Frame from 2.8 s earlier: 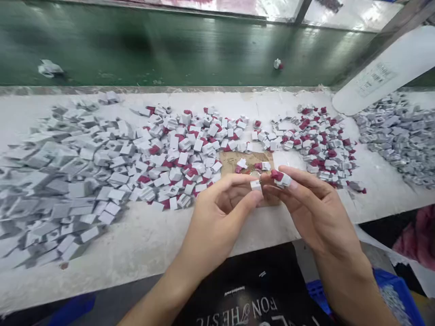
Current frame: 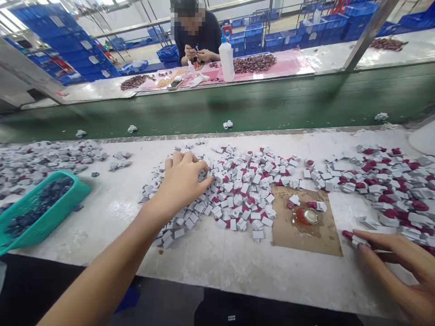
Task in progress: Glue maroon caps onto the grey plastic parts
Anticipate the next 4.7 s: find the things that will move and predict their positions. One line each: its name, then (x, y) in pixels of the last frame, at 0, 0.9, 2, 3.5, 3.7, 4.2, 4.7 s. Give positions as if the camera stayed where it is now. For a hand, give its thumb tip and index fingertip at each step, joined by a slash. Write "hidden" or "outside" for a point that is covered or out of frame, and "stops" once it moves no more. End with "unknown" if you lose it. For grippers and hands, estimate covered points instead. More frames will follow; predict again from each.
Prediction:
grey part with maroon cap: (349, 233) (330, 217) (344, 215) (260, 127) stops
grey plastic block: hidden (286, 221) (339, 210) (257, 129) stops
grey part with maroon cap: (381, 117) (381, 117) (381, 117) hidden (354, 228) (339, 220) (334, 219)
grey plastic block: hidden hidden hidden hidden (208, 170) (273, 242) (280, 256)
left hand: (211, 175)/(207, 176) (290, 225)/(281, 220) (338, 218)/(338, 216) (207, 172)/(202, 175) (214, 171)/(209, 173) (261, 252)/(268, 261) (271, 259)/(275, 267)

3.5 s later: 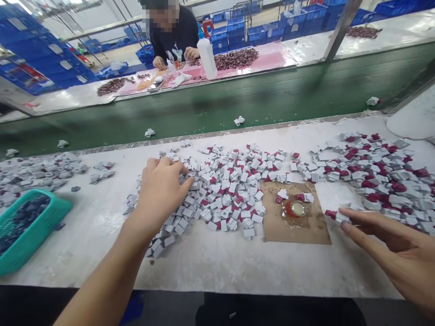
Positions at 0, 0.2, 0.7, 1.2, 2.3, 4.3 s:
grey part with maroon cap: hidden (337, 220) (320, 215) (316, 214) (325, 232) (238, 117)
grey plastic block: hidden (193, 173) (263, 241) (271, 254) (314, 227) (235, 119)
grey part with maroon cap: (372, 101) (372, 101) (372, 101) (372, 101) (372, 101) (343, 211)
left hand: (194, 175)/(190, 179) (200, 175)/(195, 177) (254, 252)/(261, 260) (264, 257)/(268, 265) (314, 234)/(319, 229) (212, 152)/(210, 150)

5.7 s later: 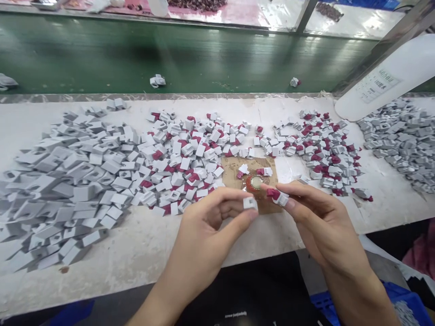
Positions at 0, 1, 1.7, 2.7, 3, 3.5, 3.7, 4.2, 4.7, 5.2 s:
grey part with maroon cap: (277, 197) (276, 193) hidden (195, 55) (197, 64) (166, 50) stops
grey plastic block: (249, 203) (252, 194) (292, 210) hidden hidden (160, 53) stops
grey part with maroon cap: (294, 81) (294, 81) (294, 81) (227, 77) (225, 78) (290, 166) (289, 177) (281, 172) (267, 173) (281, 160)
grey plastic block: hidden hidden hidden hidden hidden hidden hidden (194, 134) (219, 158) (241, 154)
left hand: (258, 211)/(256, 204) (261, 203)/(269, 202) (310, 226)/(297, 214) (210, 64)/(202, 65) (209, 76)/(201, 75) (119, 88)/(113, 81) (118, 74)/(113, 71) (203, 135)/(202, 138) (227, 160)/(224, 157) (249, 158)/(247, 151)
right hand: (281, 197)/(276, 187) (274, 200)/(269, 195) (300, 215)/(303, 212) (212, 67)/(220, 63) (210, 70)/(217, 67) (291, 172)/(290, 160) (287, 183)/(286, 181) (281, 178)/(274, 176) (276, 188)/(269, 179) (284, 170)/(282, 158)

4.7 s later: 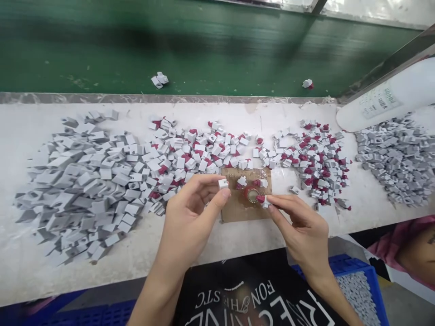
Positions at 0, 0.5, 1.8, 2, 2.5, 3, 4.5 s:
grey part with maroon cap: (264, 200) (275, 193) (263, 169) (260, 152) (224, 89) (232, 88) (86, 68)
grey plastic block: (223, 184) (242, 182) (254, 168) (244, 161) hidden hidden (79, 71)
grey part with maroon cap: (308, 83) (308, 83) (308, 83) (308, 83) (248, 80) (263, 101) (273, 191)
left hand: (230, 186)/(227, 182) (249, 187)/(248, 179) (259, 175)/(263, 170) (250, 171)/(256, 162) (222, 89)/(222, 88) (233, 86)/(223, 83) (200, 172)/(198, 156)
right hand: (270, 206)/(265, 201) (278, 195)/(278, 188) (266, 178)/(261, 166) (261, 178)/(265, 169) (250, 84)/(245, 69) (250, 107)/(259, 102) (275, 199)/(270, 190)

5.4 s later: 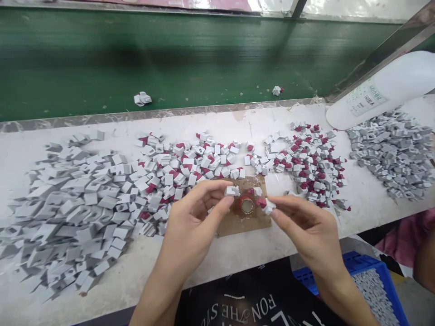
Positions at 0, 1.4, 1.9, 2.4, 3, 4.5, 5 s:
grey part with maroon cap: (267, 206) (217, 100) (212, 94) (61, 90) stops
grey plastic block: (232, 191) hidden (198, 84) outside stops
grey part with maroon cap: (277, 91) (242, 90) (248, 127) (254, 151) (267, 199) (280, 197) hidden
grey plastic block: hidden hidden hidden hidden (173, 174) (264, 195) (261, 182)
left hand: (234, 193)/(236, 189) (218, 99)/(215, 96) (209, 104)/(201, 96) (88, 162)/(89, 165) (181, 172)/(174, 171) (266, 198)/(264, 195) (256, 187)/(258, 184)
right hand: (269, 206)/(266, 200) (239, 89)/(236, 78) (246, 125)/(247, 128) unknown

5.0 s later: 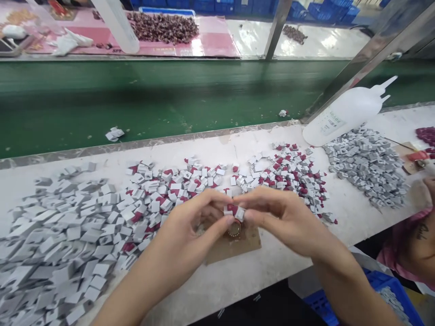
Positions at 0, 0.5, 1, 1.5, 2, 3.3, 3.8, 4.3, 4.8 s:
grey part with maroon cap: (236, 212) (236, 162) (229, 106) (178, 104) stops
grey plastic block: (228, 212) (211, 177) (193, 142) (178, 109) stops
grey part with maroon cap: (283, 113) (273, 159) (265, 201) (258, 210) (251, 220) (238, 238) (242, 237) (253, 228) (246, 231)
grey plastic block: hidden hidden hidden hidden hidden (193, 229) (202, 231) (228, 222) (239, 227)
left hand: (236, 211)/(238, 208) (241, 180)/(245, 181) (244, 115)/(236, 113) (212, 138)/(213, 131) (100, 192)/(104, 198) (203, 230)/(200, 214) (204, 227)/(208, 218) (237, 228)/(236, 222) (248, 230)/(249, 223)
right hand: (242, 202)/(231, 193) (260, 108)/(264, 105) (270, 206)/(266, 202) unknown

